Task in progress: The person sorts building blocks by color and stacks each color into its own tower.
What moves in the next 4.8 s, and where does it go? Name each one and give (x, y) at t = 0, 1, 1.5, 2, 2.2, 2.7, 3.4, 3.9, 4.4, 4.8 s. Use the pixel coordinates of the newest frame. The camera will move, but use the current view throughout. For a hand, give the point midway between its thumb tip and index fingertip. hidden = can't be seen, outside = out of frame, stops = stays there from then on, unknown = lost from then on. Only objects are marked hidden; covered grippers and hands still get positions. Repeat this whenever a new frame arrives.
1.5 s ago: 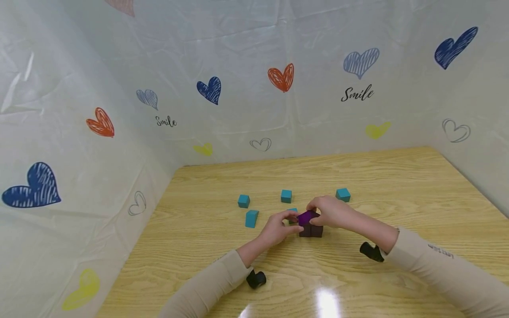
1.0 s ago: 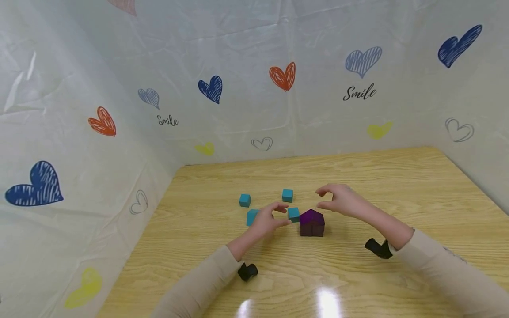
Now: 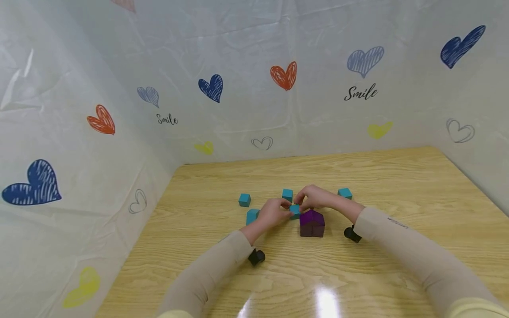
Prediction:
teal cube block: (295, 211) (304, 201) stops
left hand: (291, 211) (300, 200) (302, 198) (303, 199) (303, 199) (302, 197) (286, 191) (287, 193) (291, 196) (292, 197)
right hand: (296, 208) (305, 199) stops

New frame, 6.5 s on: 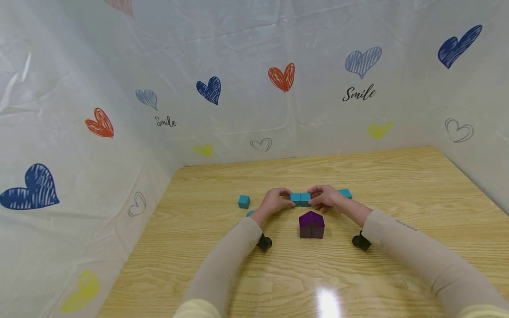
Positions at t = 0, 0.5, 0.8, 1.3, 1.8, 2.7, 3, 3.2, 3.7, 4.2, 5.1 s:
teal cube block: (244, 202) (244, 202) (244, 202) (244, 202) (244, 202) (244, 200) (246, 198) (246, 197) (263, 187) (293, 188) (306, 194)
left hand: (293, 200) (293, 201) (293, 201) (293, 201) (273, 182) (241, 202) (241, 200) (241, 199) (259, 188) (289, 187) (302, 193)

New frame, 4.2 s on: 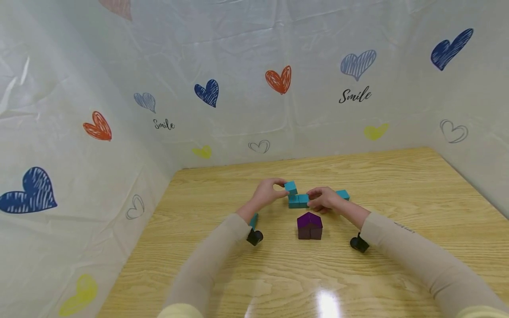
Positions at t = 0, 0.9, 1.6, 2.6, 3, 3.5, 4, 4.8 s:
teal cube block: (291, 189) (304, 195) stops
left hand: (287, 188) (300, 194) (301, 194) (270, 183) (248, 198) (254, 205) (277, 197) (302, 194)

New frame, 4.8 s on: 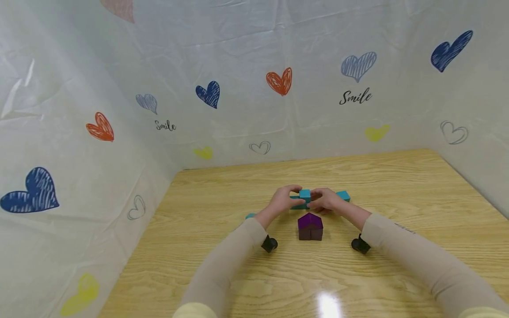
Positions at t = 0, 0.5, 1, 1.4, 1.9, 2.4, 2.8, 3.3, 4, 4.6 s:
teal cube block: (305, 196) (301, 194) (294, 196) stops
teal cube block: (344, 196) (344, 196) (344, 196) (344, 196) (344, 196) (342, 198) (342, 198) (340, 196) (312, 194) (305, 195)
left hand: (302, 195) (298, 194) (291, 195) stops
right hand: (308, 200) (307, 201) (306, 201) (307, 199) (326, 183) (339, 197) (340, 199) (337, 197) (310, 195) (302, 197)

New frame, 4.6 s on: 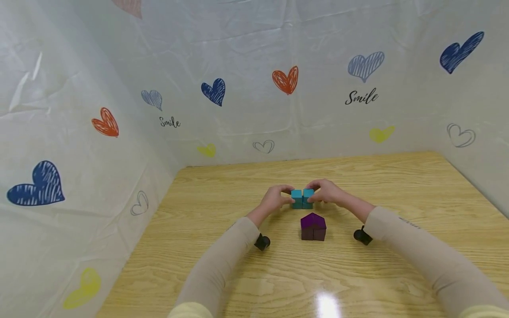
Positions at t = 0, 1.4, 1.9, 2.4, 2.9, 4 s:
teal triangular block: hidden (254, 223) (255, 218) (256, 216) (271, 193) (303, 190)
left hand: (294, 196) (282, 193) (253, 221) (249, 222) (266, 199) (299, 190)

